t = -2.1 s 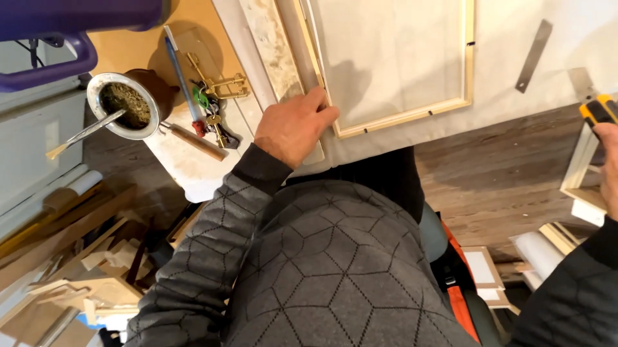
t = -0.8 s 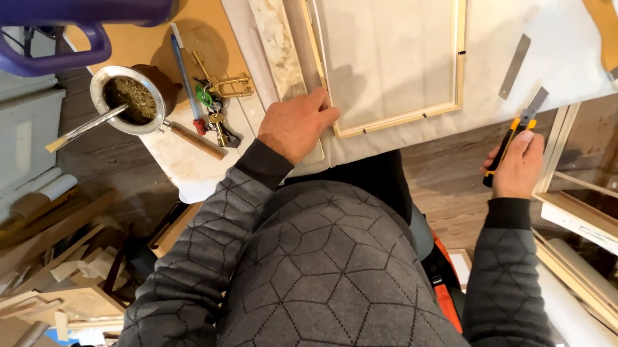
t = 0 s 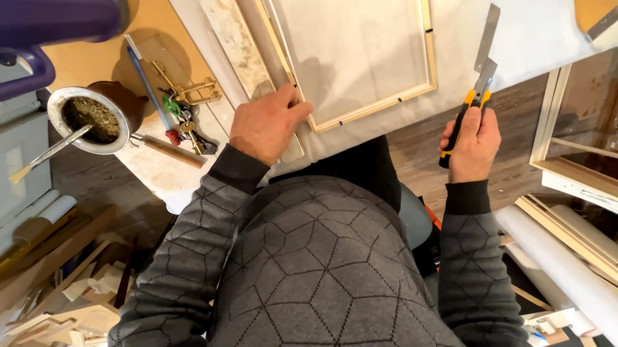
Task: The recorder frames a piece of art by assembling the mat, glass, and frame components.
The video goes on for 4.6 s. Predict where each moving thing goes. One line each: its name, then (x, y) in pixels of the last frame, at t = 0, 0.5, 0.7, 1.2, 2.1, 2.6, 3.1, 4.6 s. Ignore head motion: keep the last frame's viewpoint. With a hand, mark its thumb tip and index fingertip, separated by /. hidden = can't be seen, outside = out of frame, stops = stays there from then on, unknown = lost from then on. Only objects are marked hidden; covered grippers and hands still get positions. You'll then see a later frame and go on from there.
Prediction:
yellow and black utility knife: (467, 116) (468, 114) (445, 118) (397, 135) (394, 115) (396, 121) (463, 146) (382, 137)
long white spacer strip: (280, 39) (285, 47) (288, 51) (297, 64) (304, 53) (302, 61) (311, 64) (307, 69)
left hand: (295, 119)/(307, 111) (297, 118)/(307, 112) (301, 118)/(309, 110) (301, 119)/(312, 113) (314, 110)/(322, 88) (306, 106)/(323, 97) (305, 105)/(330, 96) (304, 113)/(325, 98)
right hand: (476, 108)/(464, 122) (481, 112)/(462, 109) (450, 115)/(438, 117) (401, 161)/(403, 125) (383, 118)/(396, 99) (393, 119)/(395, 103) (456, 132)/(446, 136) (355, 142)/(356, 132)

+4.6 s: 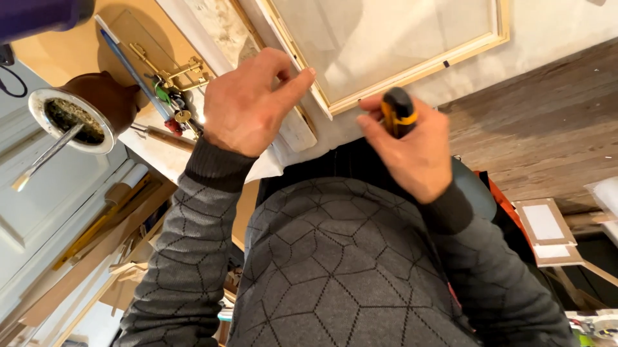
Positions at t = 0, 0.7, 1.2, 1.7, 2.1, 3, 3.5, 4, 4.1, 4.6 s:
yellow and black utility knife: (399, 111) (561, 118) (472, 142) outside (493, 47) (458, 92) (464, 88) (455, 98) (460, 95) (584, 24)
short white spacer strip: (411, 70) (411, 70) (411, 70) (411, 70) (411, 70) (411, 70) (411, 70) (411, 70) (411, 70) (451, 28)
long white spacer strip: (282, 35) (272, 30) (276, 36) (268, 38) (267, 37) (251, 35) (253, 33) (253, 32) (254, 33) (260, 28)
left hand: (289, 92)/(310, 70) (286, 96)/(304, 75) (288, 96)/(301, 80) (288, 94)/(296, 81) (289, 96)/(294, 85) (289, 111)/(287, 98) (291, 108)/(284, 100) (290, 107)/(287, 98) (290, 107)/(285, 98) (291, 107)/(292, 91)
right hand: (362, 120)/(364, 107) (563, 128)/(553, 87) (429, 151)/(445, 116) outside (465, 65)/(501, 36) (440, 95)/(470, 66) (442, 90)/(475, 66) (439, 97)/(466, 75) (443, 94)/(471, 68) (607, 40)/(607, 28)

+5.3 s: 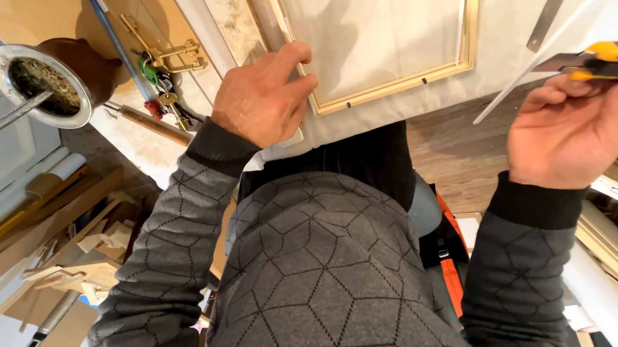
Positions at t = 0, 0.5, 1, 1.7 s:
yellow and black utility knife: (591, 64) (566, 67) (537, 75) (532, 79)
short white spacer strip: (531, 66) (482, 72) (457, 86) (449, 90)
long white spacer strip: (285, 23) (286, 25) (277, 16) (279, 12)
left hand: (298, 99)/(306, 85) (295, 91)/(311, 78) (304, 94)/(316, 70) (297, 86)/(300, 72)
right hand: (608, 85)/(578, 81) (597, 95)/(559, 91) (570, 97)/(527, 100) (570, 96)/(528, 93)

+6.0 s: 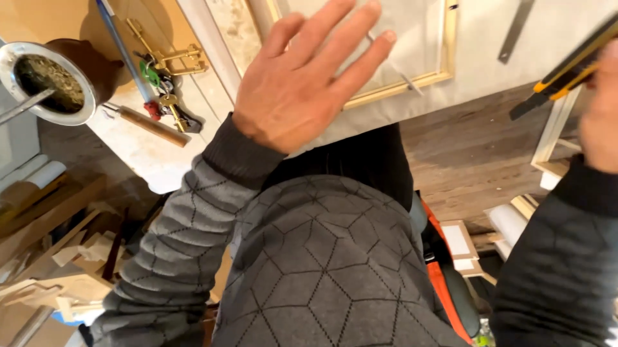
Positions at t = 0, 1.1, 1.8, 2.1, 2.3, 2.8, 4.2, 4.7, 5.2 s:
yellow and black utility knife: (572, 69) (611, 16) stops
short white spacer strip: (391, 60) (377, 106) (382, 104) (383, 103) (383, 102) (377, 97) (342, 115) (381, 102) (398, 93)
left hand: (337, 67)/(373, 32) (331, 132)/(327, 119) (337, 124)/(353, 108) (348, 116)/(359, 106) (351, 117)/(361, 105) (323, 127)/(315, 110) (319, 122)/(319, 123) (317, 127)/(324, 117) (318, 128)/(332, 116)
right hand: (605, 70)/(589, 61) (460, 95)/(456, 72) (476, 83)/(471, 63) (471, 80)/(466, 65) (464, 85)/(461, 70) (447, 91)/(442, 79) (345, 122)/(348, 114) (396, 85)/(398, 80) (520, 61)/(524, 54)

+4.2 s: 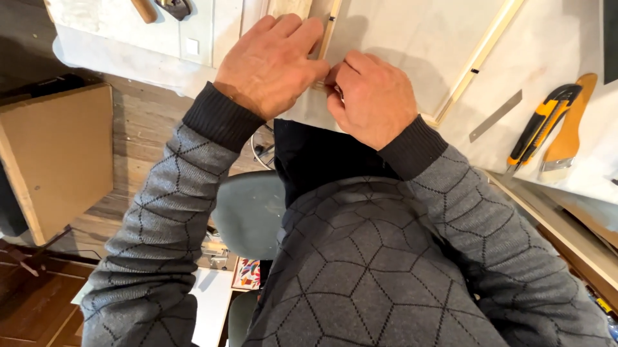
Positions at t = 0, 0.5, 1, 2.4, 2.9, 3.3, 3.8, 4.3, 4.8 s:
short white spacer strip: (328, 88) (370, 94) (385, 96) (369, 87) (365, 86) (363, 88) (430, 110) (435, 112) (436, 110)
left hand: (309, 78)/(308, 79) (304, 81)/(316, 76) (304, 83)/(323, 81) (308, 85)/(333, 74) (311, 78)/(336, 62) (312, 80)/(314, 72) (319, 82)/(320, 76) (316, 86)/(319, 78) (312, 91)/(329, 82)
right hand: (331, 93)/(338, 87) (394, 82)/(398, 79) (481, 122)/(485, 117) (385, 104)/(389, 95) (382, 102)/(384, 94) (380, 104)/(381, 95) (343, 98)/(346, 88) (345, 95)/(352, 91) (351, 97)/(360, 90)

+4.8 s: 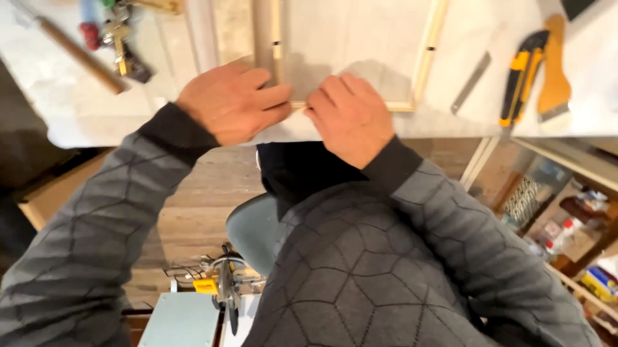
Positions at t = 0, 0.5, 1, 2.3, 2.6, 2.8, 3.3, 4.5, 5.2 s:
short white spacer strip: (398, 103) (351, 99) stops
left hand: (271, 118)/(284, 105) (267, 117)/(285, 103) (302, 147)/(309, 133) (339, 109)/(336, 109) (345, 108)/(337, 108) (348, 113)/(342, 107) (321, 175)/(292, 150) (316, 182)/(287, 155) (318, 184)/(288, 161)
right hand: (308, 114)/(314, 106) (347, 100)/(358, 84) (409, 88)/(427, 75) (443, 4)/(450, 24) unknown

